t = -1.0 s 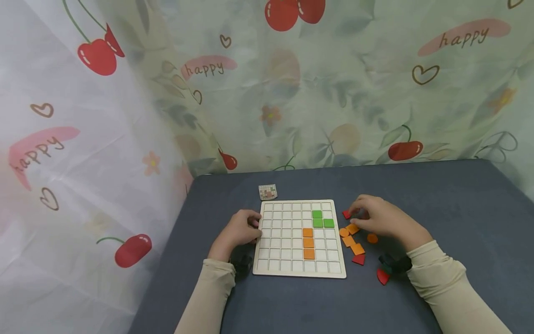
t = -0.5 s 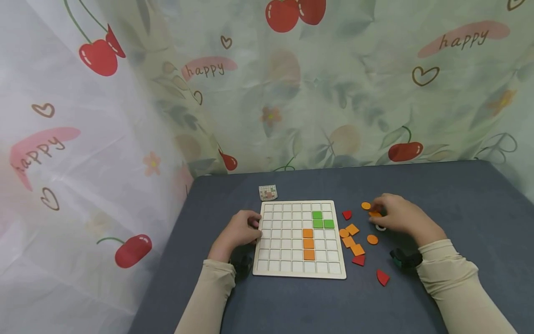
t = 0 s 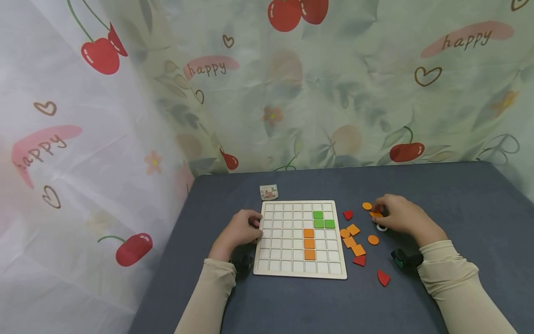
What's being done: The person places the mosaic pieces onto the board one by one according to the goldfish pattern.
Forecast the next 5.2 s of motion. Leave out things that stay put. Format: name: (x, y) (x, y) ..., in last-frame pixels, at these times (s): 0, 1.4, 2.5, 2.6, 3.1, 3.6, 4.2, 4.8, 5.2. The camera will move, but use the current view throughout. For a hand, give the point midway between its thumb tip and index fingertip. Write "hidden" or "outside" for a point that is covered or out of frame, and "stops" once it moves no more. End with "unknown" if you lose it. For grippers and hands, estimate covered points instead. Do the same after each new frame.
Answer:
orange square tile: (376, 215) (361, 214) (300, 232) stops
right hand: (367, 216) (355, 214) (297, 232) (295, 232) (295, 233) (307, 225) (341, 227) (348, 229) (349, 230)

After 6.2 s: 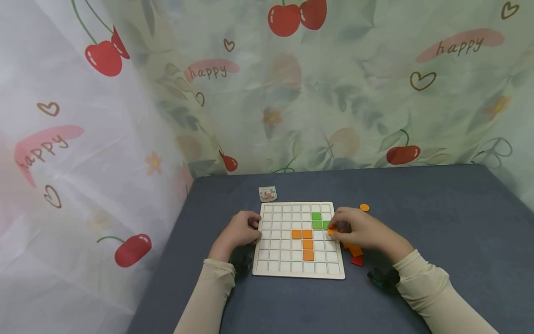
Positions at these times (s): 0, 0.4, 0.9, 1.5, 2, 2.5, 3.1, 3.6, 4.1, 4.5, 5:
orange square tile: (332, 232) (312, 239) (297, 243) stops
orange square tile: (355, 251) (355, 251) (355, 251) (355, 251) (355, 251) (355, 251) (355, 251) (356, 251) (357, 250) (354, 247) (321, 246)
right hand: (328, 232) (309, 238) (295, 242) (295, 244) (299, 241) (327, 233) (353, 245) (354, 249) (355, 248) (352, 245) (323, 246)

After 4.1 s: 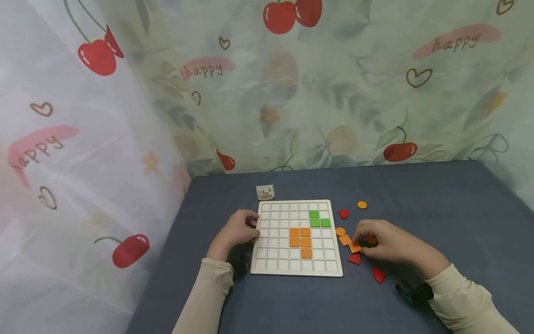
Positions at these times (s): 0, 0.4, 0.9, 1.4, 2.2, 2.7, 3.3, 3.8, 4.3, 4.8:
orange square tile: (355, 248) (351, 244) (319, 244) (298, 252) stops
right hand: (353, 245) (350, 243) (321, 243) (300, 252) (296, 254) (294, 253) (319, 237) (340, 215) stops

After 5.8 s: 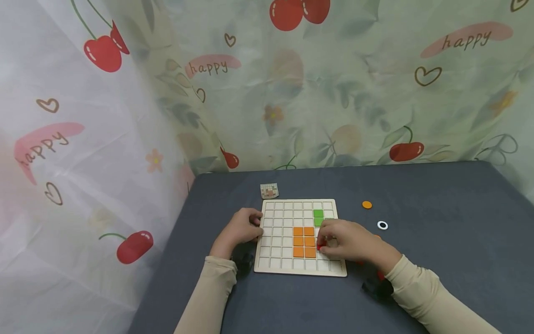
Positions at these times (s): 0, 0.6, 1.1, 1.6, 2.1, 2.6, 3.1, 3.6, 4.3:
red quarter-circle tile: (359, 259) (359, 259) (359, 259) (359, 259) (359, 259) (359, 259) (358, 259) (357, 259) (307, 252)
right hand: (319, 246) (318, 253) (319, 253) (322, 249) (350, 237) (359, 248) (352, 258) (351, 258) (305, 250)

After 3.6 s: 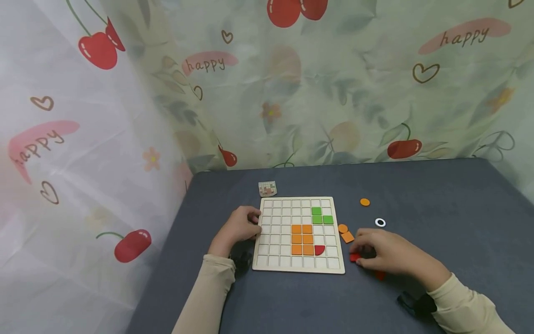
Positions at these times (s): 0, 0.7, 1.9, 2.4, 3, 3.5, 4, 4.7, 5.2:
red quarter-circle tile: (355, 257) (305, 250) (286, 247) stops
black and white eye disc: (380, 222) (380, 222) (380, 222) (380, 222) (380, 222) (380, 222) (380, 222) (379, 222) (350, 217)
right hand: (349, 255) (303, 247) (283, 249) (284, 250) (294, 243) (329, 234) (361, 222) (371, 222) (345, 217)

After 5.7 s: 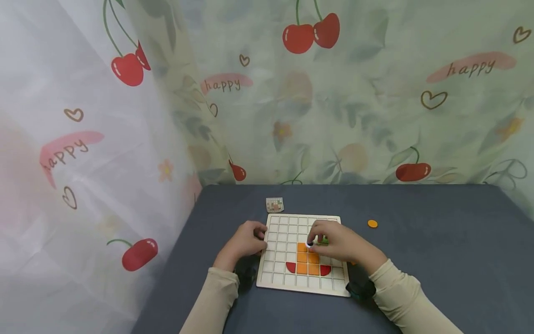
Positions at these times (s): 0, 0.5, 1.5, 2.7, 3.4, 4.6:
black and white eye disc: (310, 244) (291, 253) stops
orange square tile: (355, 256) (355, 256) (355, 256) hidden (357, 259) (303, 245)
right hand: (307, 245) (289, 253) (291, 256) (344, 254) (351, 258) (303, 244)

